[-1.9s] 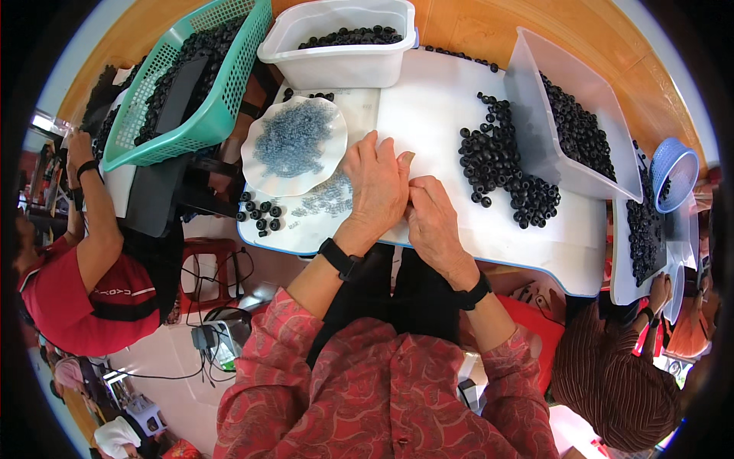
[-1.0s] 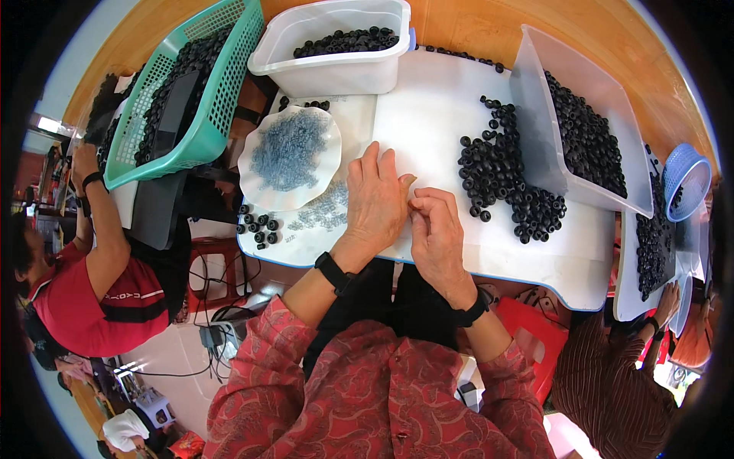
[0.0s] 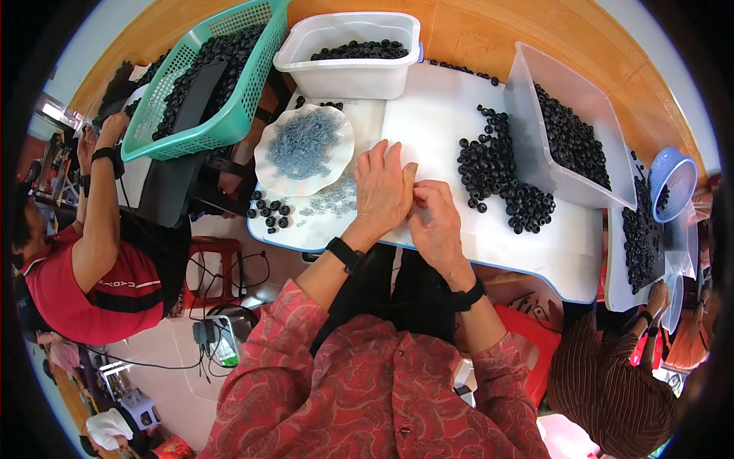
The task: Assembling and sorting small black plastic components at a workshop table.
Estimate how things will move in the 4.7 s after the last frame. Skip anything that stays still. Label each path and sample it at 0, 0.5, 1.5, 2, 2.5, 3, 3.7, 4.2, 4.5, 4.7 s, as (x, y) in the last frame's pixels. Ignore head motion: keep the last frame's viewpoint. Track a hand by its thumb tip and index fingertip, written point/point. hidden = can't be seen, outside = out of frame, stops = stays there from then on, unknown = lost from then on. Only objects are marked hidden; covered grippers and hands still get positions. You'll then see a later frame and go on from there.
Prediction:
round black plastic cap: hidden hidden (389, 203) (376, 208) hidden hidden (375, 234) (379, 237) stops
left hand: (412, 171)/(397, 145) (415, 164)/(398, 145) (387, 203)/(388, 189) (382, 213)/(381, 199) (379, 231)/(386, 219) (375, 235)/(384, 222) (366, 234)/(380, 220) (368, 240)/(379, 224) (370, 242)/(381, 227) (373, 244)/(383, 228)
right hand: (416, 208)/(415, 191) (409, 215)/(407, 195) (414, 211)/(409, 196) (415, 208)/(412, 202) (429, 204)/(428, 196) (425, 208)/(421, 195) (415, 205)/(415, 199) (399, 240)/(397, 229) (396, 242)/(400, 222) (396, 243)/(399, 222)

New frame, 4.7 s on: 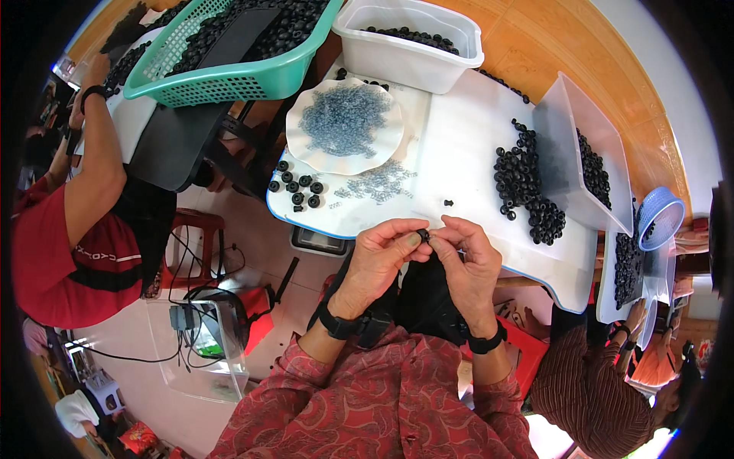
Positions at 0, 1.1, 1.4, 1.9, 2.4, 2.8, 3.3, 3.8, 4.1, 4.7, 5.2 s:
round black plastic cap: (422, 235) (423, 248) (423, 246) (424, 241) (431, 239) stops
small black plastic plug: (448, 203) (448, 203) (449, 210) (450, 220) (451, 231) stops
right hand: (438, 239)/(445, 218) (444, 238)/(445, 224) (455, 212)/(450, 199) (456, 223)/(452, 214) (456, 235)/(449, 221) (448, 240)/(444, 228) (444, 240)/(443, 228) (442, 242)/(442, 228) (442, 241)/(444, 228) (443, 240)/(444, 230) (449, 239)/(447, 228)

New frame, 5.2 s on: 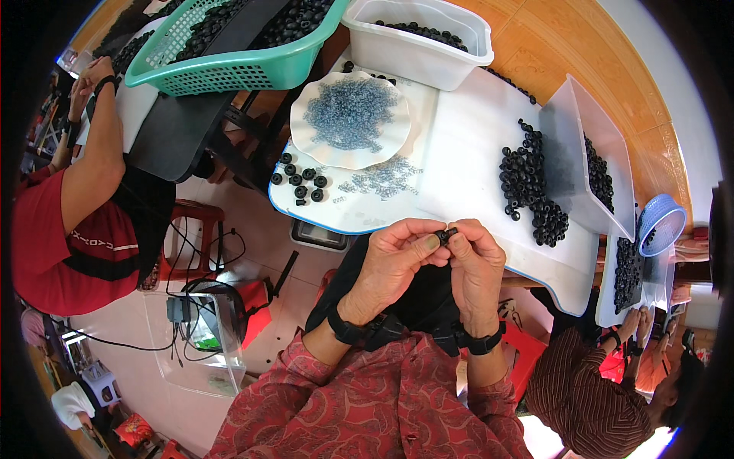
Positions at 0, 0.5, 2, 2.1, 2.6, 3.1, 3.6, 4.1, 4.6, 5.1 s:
round black plastic cap: (442, 238) (442, 236) (439, 240) (437, 242) (432, 241) (425, 239) (433, 249) (436, 253) (459, 255) (455, 252)
left hand: (430, 239)/(440, 224) (431, 237)/(440, 222) (429, 239)/(437, 228) (428, 238)/(437, 228) (429, 239)/(437, 229) (413, 237)/(434, 224) (424, 250)/(439, 239) (425, 244)/(439, 237) (446, 254)/(462, 241) (446, 257)/(453, 244)
right hand: (454, 237)/(452, 227) (454, 237)/(453, 225) (446, 244)/(452, 237) (445, 246)/(450, 238) (437, 251)/(443, 240) (442, 261)/(447, 245) (413, 255)/(435, 222) (432, 265)/(450, 233) (470, 262)/(469, 251) (462, 262)/(466, 257)

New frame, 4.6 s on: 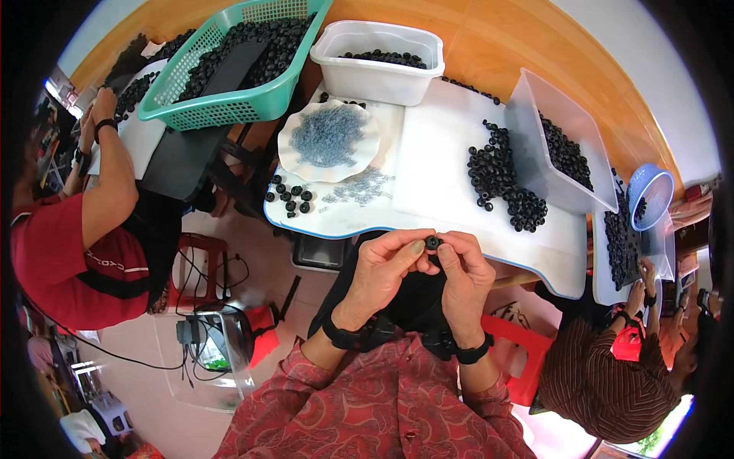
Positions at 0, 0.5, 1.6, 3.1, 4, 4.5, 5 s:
left hand: (418, 243)/(432, 230) (420, 248)/(426, 235) (392, 182)/(391, 180) (388, 205)/(388, 198) stops
right hand: (443, 248)/(440, 238) (436, 250)/(439, 246) (446, 253)/(451, 252) (475, 218)/(475, 194) (497, 211)/(491, 185) (494, 207)/(482, 182) (494, 220)/(494, 206)

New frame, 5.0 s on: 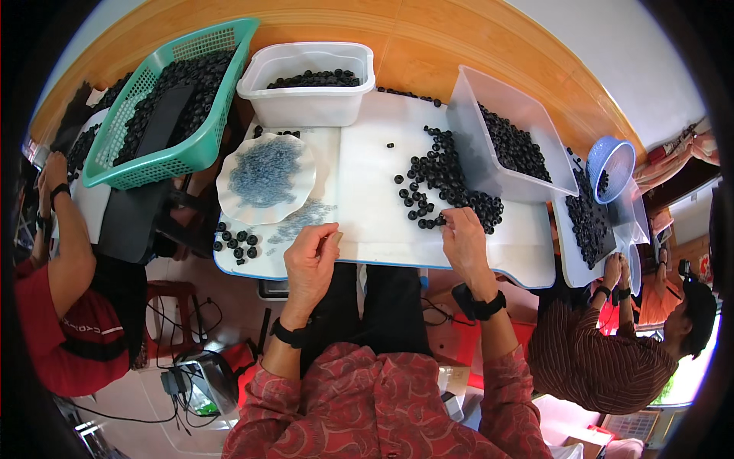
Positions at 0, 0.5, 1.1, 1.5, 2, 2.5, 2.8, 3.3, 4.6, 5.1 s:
small black plastic plug: (390, 146) (390, 146) (390, 146) (388, 173) (385, 213) (385, 241) (386, 259) (386, 291) (381, 284) hidden
left hand: (337, 236)/(335, 227) (336, 236)/(334, 227) (338, 237)/(336, 228) (343, 238)/(342, 229) (342, 239)/(342, 232) (381, 282)/(387, 271) (385, 283)/(389, 282) (377, 275)/(388, 282) (335, 245)/(335, 239) (326, 225)/(325, 222)
right hand: (449, 228)/(446, 214) (445, 226)/(446, 210) (413, 160)/(393, 143) (406, 159)/(397, 156) (398, 215)/(392, 192) (396, 278)/(394, 255) (399, 286)/(394, 268) (394, 293)/(393, 277) (386, 283)/(383, 274) (389, 276)/(385, 269)

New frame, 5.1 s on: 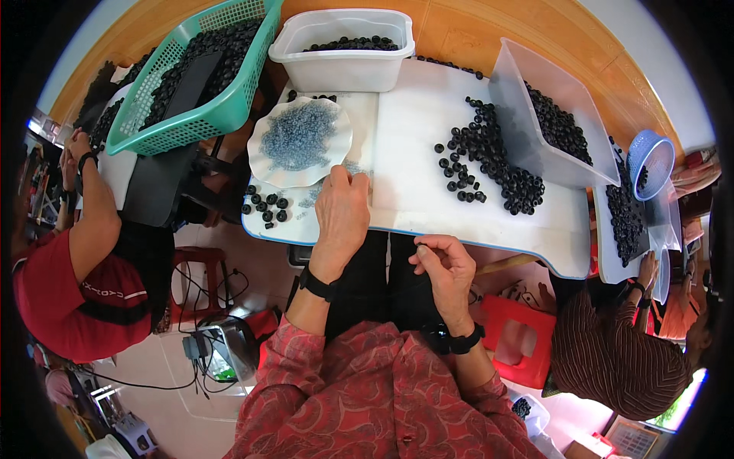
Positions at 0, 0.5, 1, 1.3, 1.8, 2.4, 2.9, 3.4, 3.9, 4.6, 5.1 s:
round black plastic cap: (452, 186) (452, 186) (452, 186) (453, 189) (432, 195) (427, 223) (418, 229) (411, 231) stops
small metal spring: hidden (421, 212) (446, 221) (444, 222) (440, 223) (435, 225) (419, 232) (413, 234) hidden hidden hidden
left hand: (360, 192)/(360, 188) (405, 207)/(409, 205) (441, 217)/(444, 211) (449, 195)/(452, 183) (440, 200)/(439, 189) (416, 216)/(428, 216) (410, 221)/(421, 219) (400, 221)/(416, 223) stops
right hand: (423, 249)/(420, 242) (436, 230)/(433, 219) (450, 232)/(448, 224) (455, 236)/(454, 233) (455, 236)/(455, 233) (441, 229)/(443, 223) (427, 235)/(429, 226) (425, 239)/(425, 231) (431, 238)/(428, 224) (431, 235)/(436, 218) (428, 235)/(430, 217)

